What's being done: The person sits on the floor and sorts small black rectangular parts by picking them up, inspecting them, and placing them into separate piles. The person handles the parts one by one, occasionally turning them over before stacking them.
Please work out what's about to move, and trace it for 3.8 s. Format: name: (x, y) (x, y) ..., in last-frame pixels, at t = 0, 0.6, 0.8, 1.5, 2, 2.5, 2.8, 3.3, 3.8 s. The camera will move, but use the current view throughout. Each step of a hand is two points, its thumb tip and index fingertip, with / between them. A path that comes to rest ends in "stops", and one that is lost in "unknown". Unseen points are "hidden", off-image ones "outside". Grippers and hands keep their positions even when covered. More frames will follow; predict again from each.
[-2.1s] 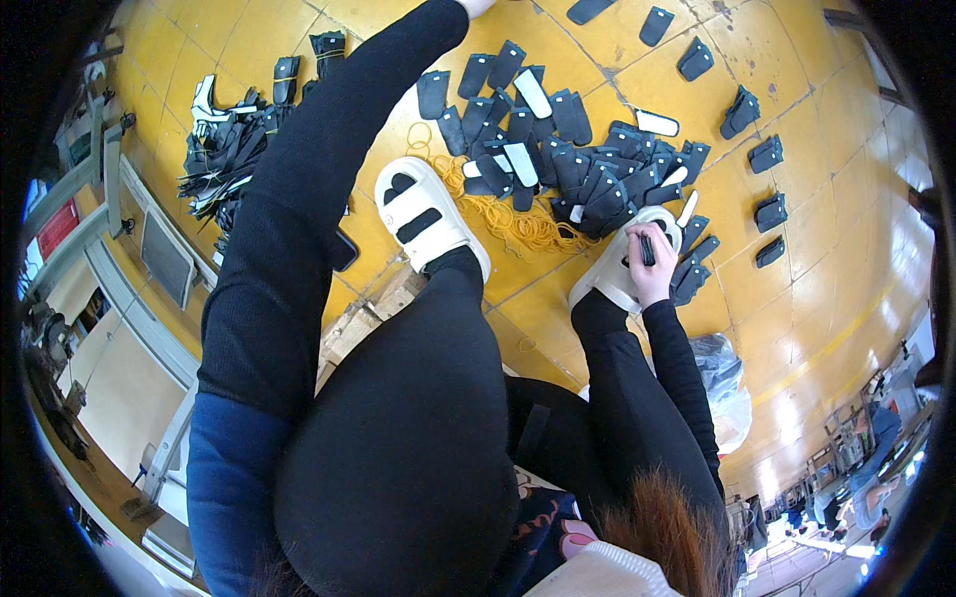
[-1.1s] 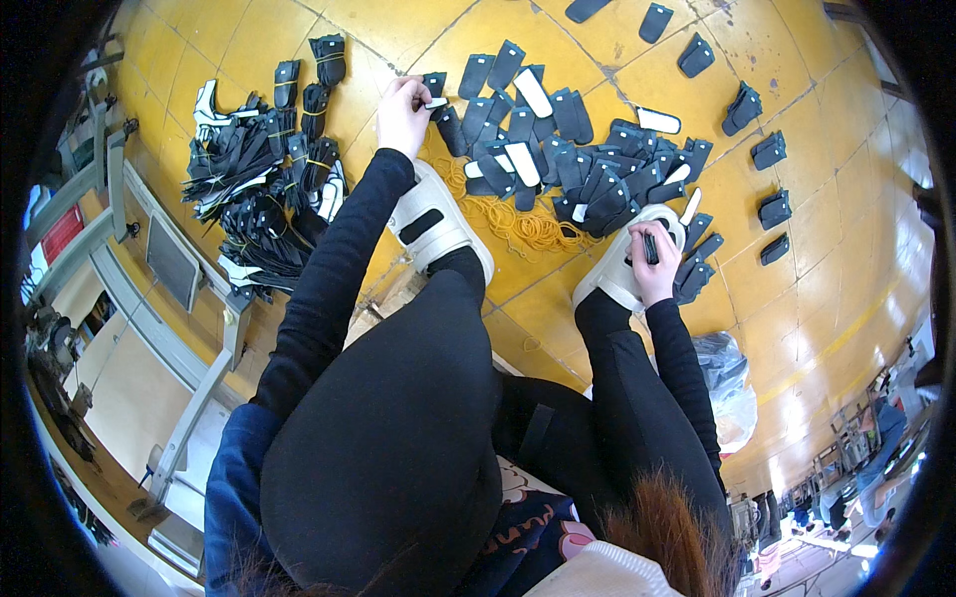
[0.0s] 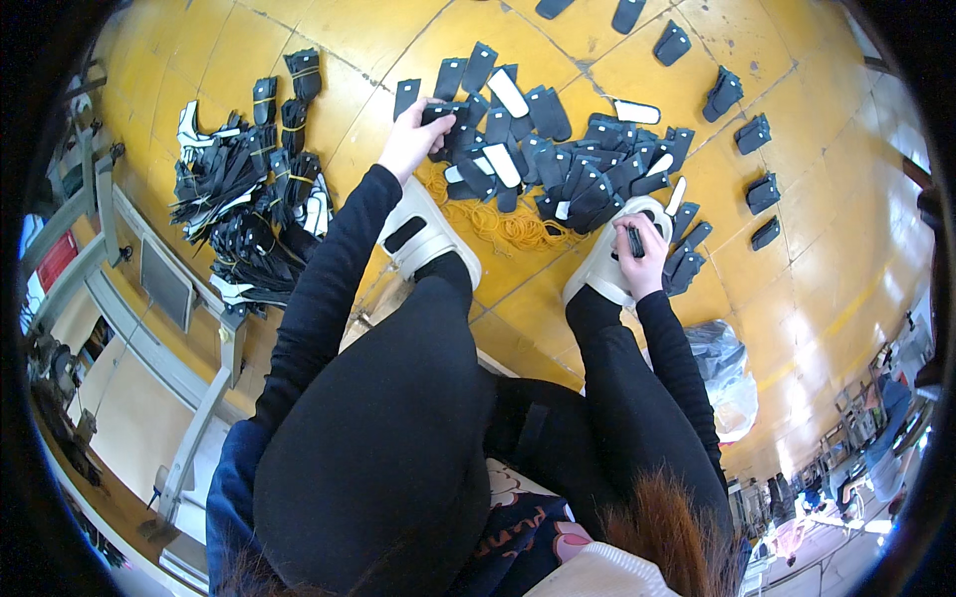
small stack of black parts: (635, 240) (628, 241) (625, 239) (614, 245) (653, 214) (671, 189) (656, 159) (661, 126) (663, 185)
black rectangular part: (444, 113) (452, 127) (468, 119) (608, 8) (652, 30) stops
black rectangular part: hidden hidden hidden hidden (615, 125) (621, 132) (635, 136) (639, 102) (685, 143)
black part with white backing: (636, 112) (636, 112) (636, 112) (636, 112) (636, 112) (636, 112) (636, 112) (640, 108) (674, 143)
left hand: (452, 117)/(449, 111) (440, 107)/(446, 123) (465, 94)/(482, 104) outside (605, 124)/(597, 107) (606, 135)/(604, 118) (611, 133)/(615, 127) (619, 98)/(616, 89) (664, 142)/(666, 135)
right hand: (621, 227)/(620, 224) (613, 231)/(615, 224) (614, 232)/(616, 225) (603, 236)/(605, 227) (638, 203)/(631, 196) (655, 180)/(648, 173) (653, 161)/(649, 139) (663, 136)/(668, 124) (671, 181)/(676, 165)

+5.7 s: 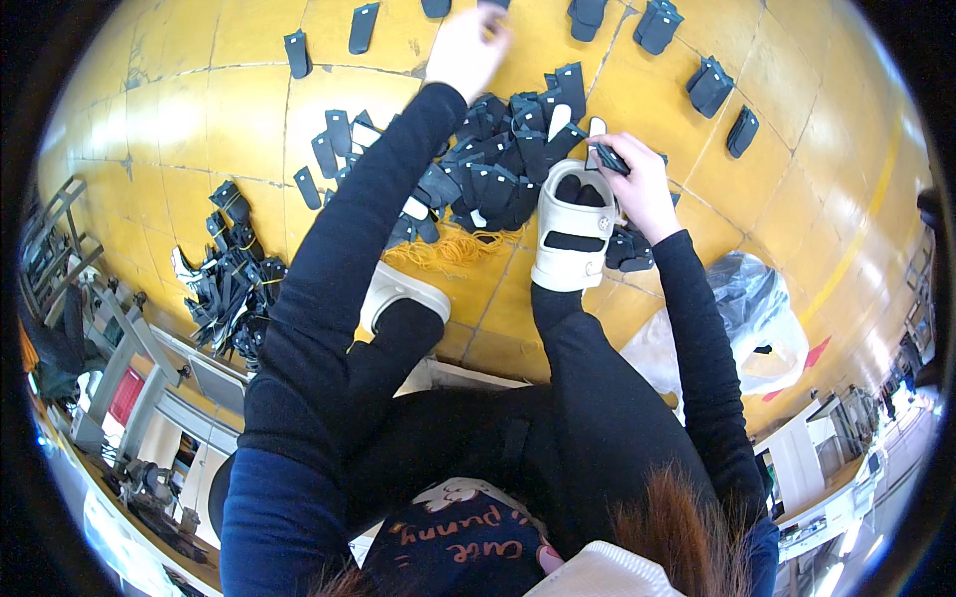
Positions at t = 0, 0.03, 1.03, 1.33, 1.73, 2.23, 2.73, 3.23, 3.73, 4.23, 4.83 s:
small stack of black parts: (611, 158) (615, 159) (612, 129) (586, 124) (608, 143) (601, 148) (413, 98) (276, 72) (259, 79) stops
left hand: (491, 28)/(479, 14) (516, 51)/(504, 40) (588, 124)/(589, 109) (586, 133)/(589, 112) (602, 157)/(612, 138) (596, 154)/(600, 134) (393, 97)/(388, 69) (271, 74)/(259, 66) (342, 168)/(345, 139) (359, 228)/(360, 199) (407, 265)/(423, 199)
right hand: (597, 158)/(594, 144) (599, 157)/(596, 143) (598, 140)/(608, 105) (590, 147)/(601, 108) (606, 155)/(617, 114) (605, 165)/(621, 124) (650, 161)/(654, 135) (721, 159)/(726, 129) outside outside outside

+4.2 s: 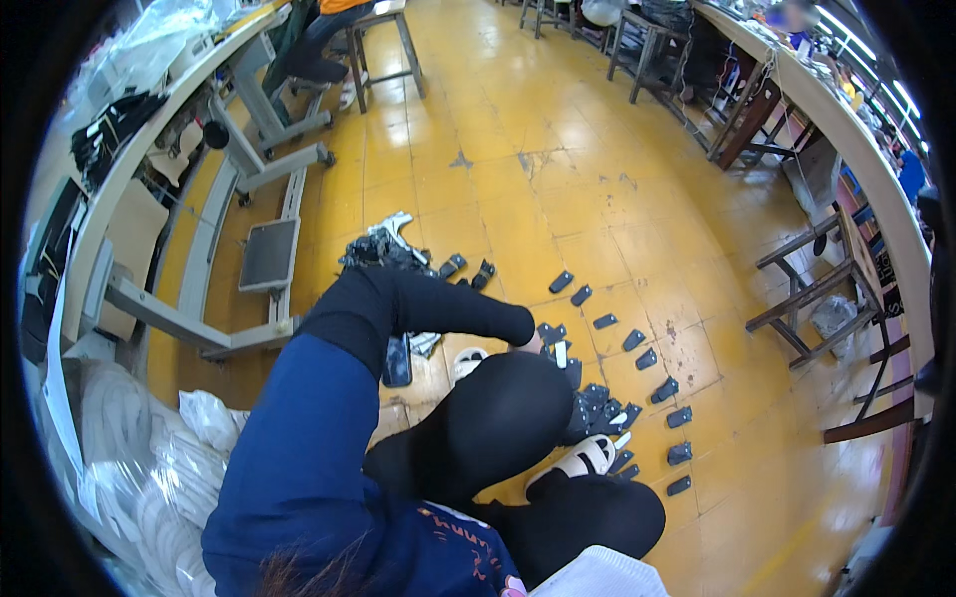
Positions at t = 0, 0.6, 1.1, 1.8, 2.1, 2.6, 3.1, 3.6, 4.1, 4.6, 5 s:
black rectangular part: hidden hidden (652, 503) (652, 503) (650, 501) (658, 501) (665, 483) (658, 473) (658, 458) (685, 431) (695, 402)
few black rectangular parts: hidden hidden hidden hidden hidden hidden hidden (634, 494) (621, 479) stops
left hand: (547, 381)/(554, 376) (613, 401)/(630, 396) (599, 400)/(612, 398) (566, 408)/(572, 405) (566, 415)/(572, 413) (580, 438)/(585, 435) (639, 485)/(642, 482) (625, 482)/(624, 479) (626, 468)/(625, 462) (667, 434)/(667, 434) (680, 402)/(685, 394)

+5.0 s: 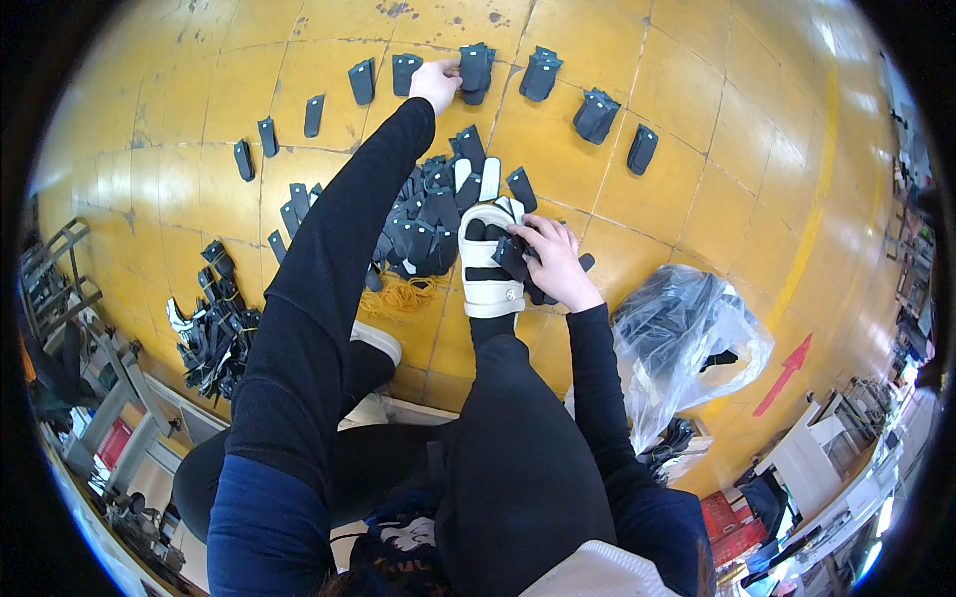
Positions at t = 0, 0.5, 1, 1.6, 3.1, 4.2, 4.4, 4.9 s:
few black rectangular parts: (512, 257) (525, 255) (519, 232) (498, 215) (499, 212) (503, 218) (510, 226) (518, 218)
black rectangular part: hidden hidden hidden hidden hidden (551, 232) (554, 226) (548, 252)
left hand: (464, 80)/(460, 65) (509, 178)/(516, 169) (521, 231)/(524, 227) (494, 217)/(512, 201) (498, 222)/(509, 206) (503, 255)/(523, 216) (506, 263)/(524, 209) (502, 199)/(536, 215)
right hand: (536, 259)/(517, 228) (519, 260)/(527, 244) (528, 252)/(528, 234) (558, 242)/(566, 222) (520, 245)/(532, 207) (560, 226)/(556, 210) (543, 231)/(540, 211) (528, 257)/(536, 247)

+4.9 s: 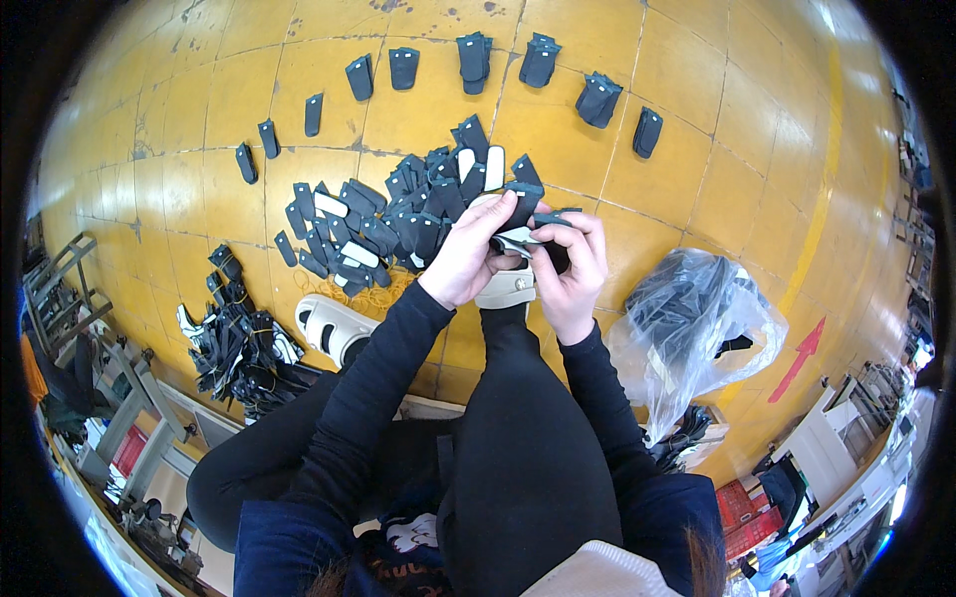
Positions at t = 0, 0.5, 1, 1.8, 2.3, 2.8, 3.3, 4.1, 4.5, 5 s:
few black rectangular parts: (520, 206) (534, 209) (523, 201) (420, 198) hidden hidden hidden hidden hidden hidden
black rectangular part: (553, 239) (562, 236) (562, 222) (550, 207) (527, 207) (532, 199) (521, 172) (473, 58) stops
left hand: (503, 188)/(539, 202) (512, 204)/(541, 193) (532, 206)/(536, 189) (424, 203)/(416, 186) (517, 207)/(526, 192) (516, 193)/(534, 183) (519, 181)/(531, 165) (472, 68)/(460, 49) (449, 107)/(443, 95) (439, 203)/(422, 177)
right hand: (532, 245)/(540, 234) (547, 234)/(555, 227) (564, 224)/(560, 218) (569, 220)/(567, 218) (544, 218)/(548, 204) (554, 212)/(552, 182) (535, 212)/(553, 168) (488, 261)/(479, 242) stops

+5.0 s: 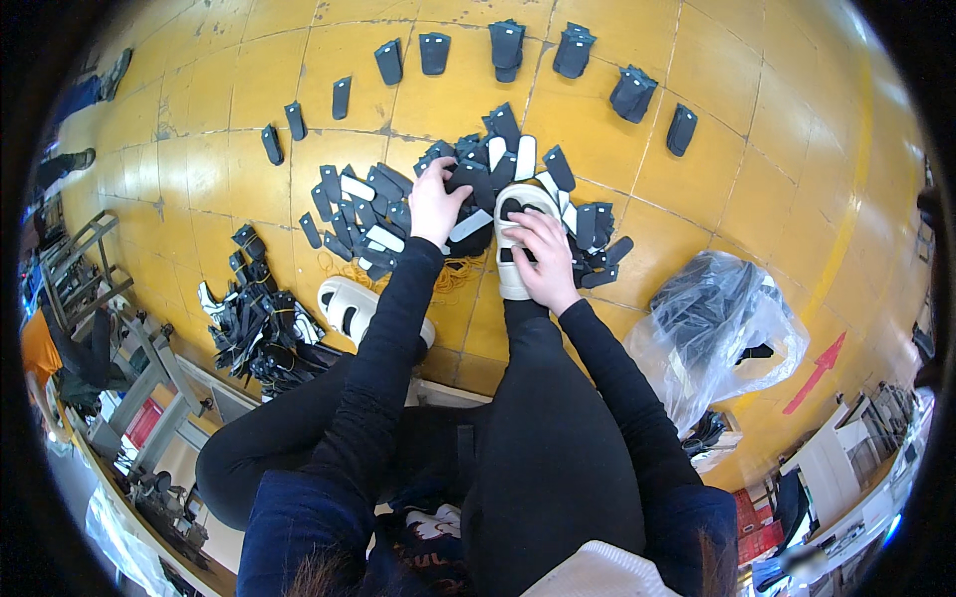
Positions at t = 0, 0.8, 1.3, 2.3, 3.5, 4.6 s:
handful of black parts: (453, 173) (473, 154) (460, 157) (522, 182) (444, 114) (499, 180)
left hand: (467, 190)/(451, 164) (477, 151)/(464, 150) (446, 147)/(443, 142) (518, 182)/(526, 171) (472, 123)/(456, 111) (496, 172)/(507, 162)
right hand: (518, 248)/(510, 235) (518, 248)/(511, 236) (513, 208)/(517, 186) (550, 212)/(565, 194) (537, 200)/(538, 178) (522, 200)/(525, 197)

